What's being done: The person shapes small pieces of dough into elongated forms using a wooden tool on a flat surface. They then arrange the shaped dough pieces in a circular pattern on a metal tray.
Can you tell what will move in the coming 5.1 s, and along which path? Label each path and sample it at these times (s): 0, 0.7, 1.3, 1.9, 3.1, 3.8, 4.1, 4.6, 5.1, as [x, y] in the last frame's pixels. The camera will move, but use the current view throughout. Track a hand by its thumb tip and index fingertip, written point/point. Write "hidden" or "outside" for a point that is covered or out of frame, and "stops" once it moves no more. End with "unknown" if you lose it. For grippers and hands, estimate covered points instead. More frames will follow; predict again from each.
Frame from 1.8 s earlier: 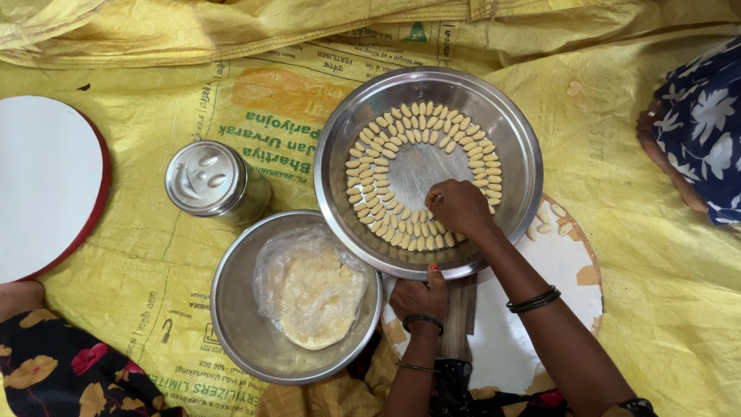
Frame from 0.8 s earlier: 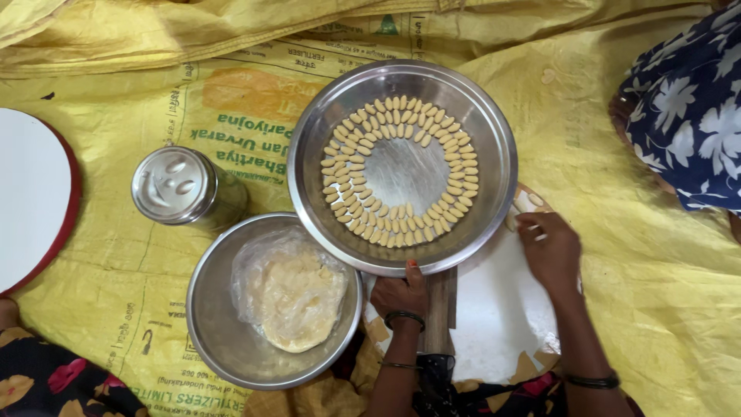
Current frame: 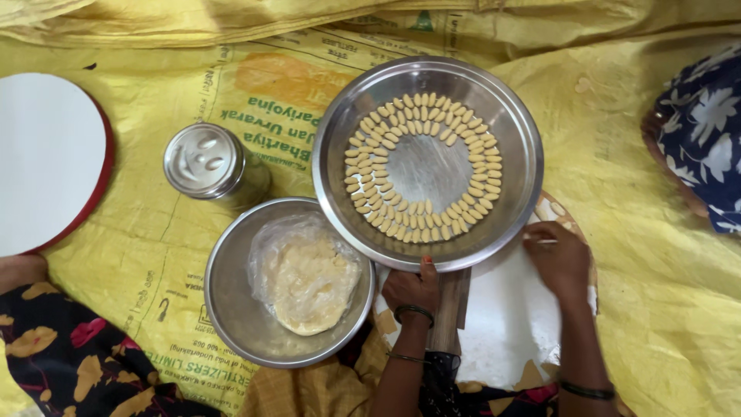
large steel tray: [427, 163] [430, 163] [430, 165] [428, 163] [429, 162] [429, 161] [429, 162] [430, 164] [449, 186]
small elongated dough piece: [546, 241] [434, 198] [435, 204] stops
small elongated dough piece: hidden hidden hidden [541, 217] [478, 198] [445, 196] stops
left hand: [429, 256]/[420, 268] [430, 255]/[421, 265] [431, 255]/[425, 263] [429, 256]/[423, 266] [429, 254]/[422, 268] [430, 255]/[422, 267] [429, 254]/[424, 268] [432, 255]/[423, 268] [432, 275]/[425, 273]
right hand: [528, 244]/[530, 230] [435, 202]/[433, 193] [441, 204]/[432, 193] [545, 223]/[546, 211] [479, 206]/[477, 191] [447, 196]/[446, 194] [448, 195]/[444, 193] [520, 187]/[560, 166] [523, 243]/[529, 229]

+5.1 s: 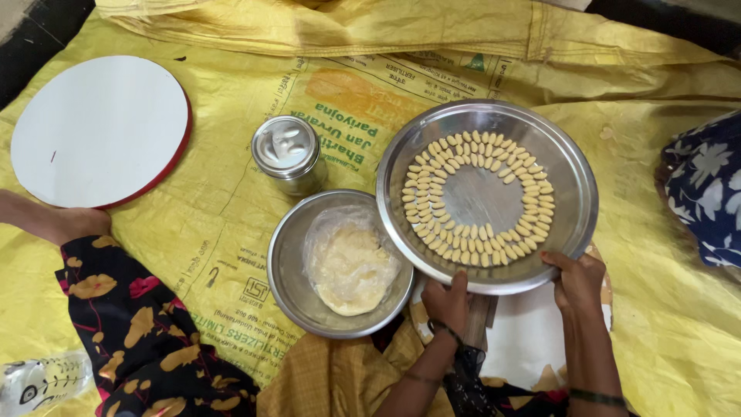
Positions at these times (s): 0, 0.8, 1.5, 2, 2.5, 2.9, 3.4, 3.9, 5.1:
large steel tray: [486, 197] [398, 278] [400, 268] stops
small elongated dough piece: hidden hidden [536, 256] [523, 256] [444, 292] [416, 304] stops
left hand: [463, 273]/[455, 272] [399, 303]/[379, 269] [401, 283]/[400, 270] [405, 270]/[404, 261] [402, 264]/[403, 262] [403, 265]/[404, 265] [404, 273]/[404, 267] [404, 268]/[406, 262] [404, 272]/[406, 260]
right hand: [546, 256]/[552, 246] [475, 324]/[472, 320] [539, 264]/[541, 254] [524, 260]/[529, 253] [435, 297]/[433, 296] [418, 310]/[419, 302] [423, 305]/[422, 300] [425, 303]/[421, 297] [428, 300]/[423, 292]

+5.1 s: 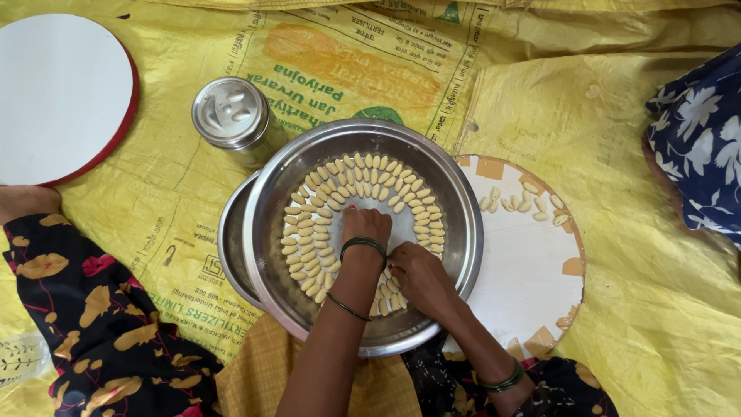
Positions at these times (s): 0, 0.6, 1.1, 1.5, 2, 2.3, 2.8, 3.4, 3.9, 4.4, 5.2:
small elongated dough piece: [484, 203] [484, 203] [484, 203] [484, 203] [483, 201] [494, 202] [390, 258] [394, 262] stops
small elongated dough piece: hidden hidden hidden hidden hidden hidden hidden hidden [494, 210] [469, 213] [404, 255]
left hand: [373, 242]/[375, 230] [372, 239]/[373, 233] [371, 239]/[373, 236] [372, 235]/[374, 235] [371, 238]/[374, 230] [371, 235]/[374, 235] [372, 238]/[374, 228] [371, 239]/[374, 235] [371, 236]/[374, 230] [374, 230]/[375, 226] [360, 249]/[354, 223]
right hand: [394, 269]/[390, 262] [396, 267]/[390, 261] [398, 256]/[401, 252] [503, 209]/[505, 197] [484, 211]/[479, 199] [493, 203]/[493, 194] [400, 261]/[394, 257] [402, 264]/[396, 261] [488, 210]/[496, 202] [467, 217]/[464, 206] [410, 253]/[404, 248]

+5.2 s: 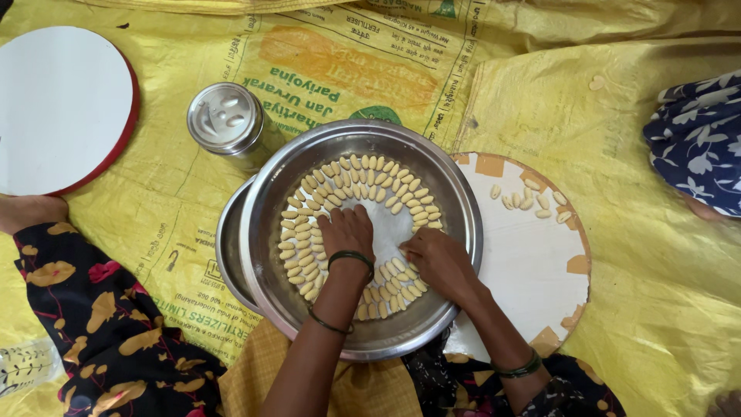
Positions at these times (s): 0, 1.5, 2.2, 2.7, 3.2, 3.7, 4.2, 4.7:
small elongated dough piece: [496, 191] [496, 191] [487, 195] [486, 201] [402, 246] stops
left hand: [359, 250]/[353, 224] [365, 239]/[352, 217] [364, 240]/[351, 218] [363, 241]/[350, 218] [363, 242]/[350, 218] [361, 236]/[351, 219] [359, 233]/[351, 218] [359, 229]/[351, 217]
right hand: [409, 254]/[403, 249] [502, 199]/[499, 183] [489, 198]/[486, 191] [483, 205]/[487, 194] [404, 250]/[404, 246] [421, 238]/[419, 232] [456, 213]/[455, 210] [501, 209]/[499, 202]

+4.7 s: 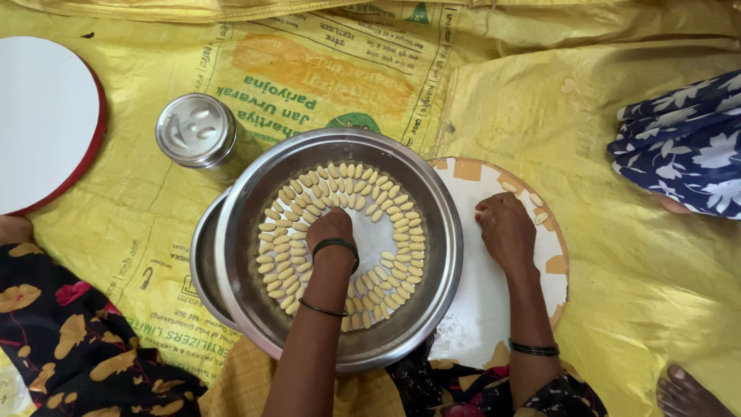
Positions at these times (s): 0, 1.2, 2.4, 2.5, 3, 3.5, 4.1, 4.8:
small elongated dough piece: [480, 211] [388, 249] stops
small elongated dough piece: hidden [493, 204] [486, 208] [483, 210] [396, 234] [386, 243] stops
small elongated dough piece: hidden hidden hidden hidden [500, 208] [500, 208] [498, 207] [416, 220]
right hand: [483, 214]/[481, 208] [389, 258]/[387, 253] [485, 213]/[486, 206] [481, 212]/[483, 204] [401, 239]/[394, 228] [401, 243]/[388, 237] [492, 204]/[495, 194] [420, 224]/[420, 216]

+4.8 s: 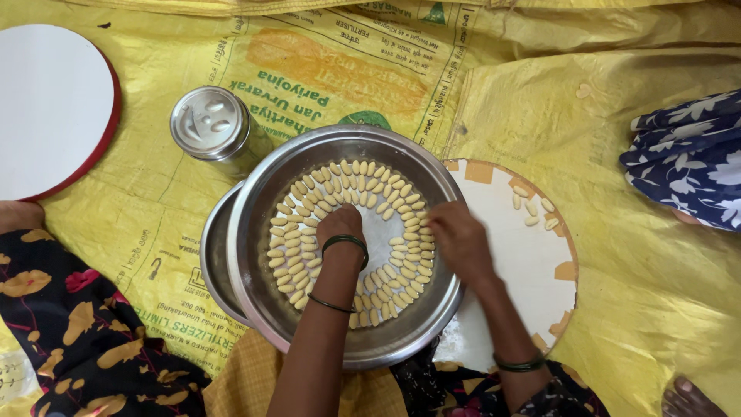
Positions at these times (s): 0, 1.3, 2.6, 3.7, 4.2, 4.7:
small elongated dough piece: [428, 221] [395, 234] [392, 227] [395, 228] hidden hidden
small elongated dough piece: hidden hidden [531, 220] [508, 205] [393, 219] [395, 220]
right hand: [433, 226]/[433, 218] [512, 211]/[516, 203] [414, 234]/[391, 221] [489, 198]/[494, 190] [400, 224]/[395, 216] [407, 223]/[397, 220]

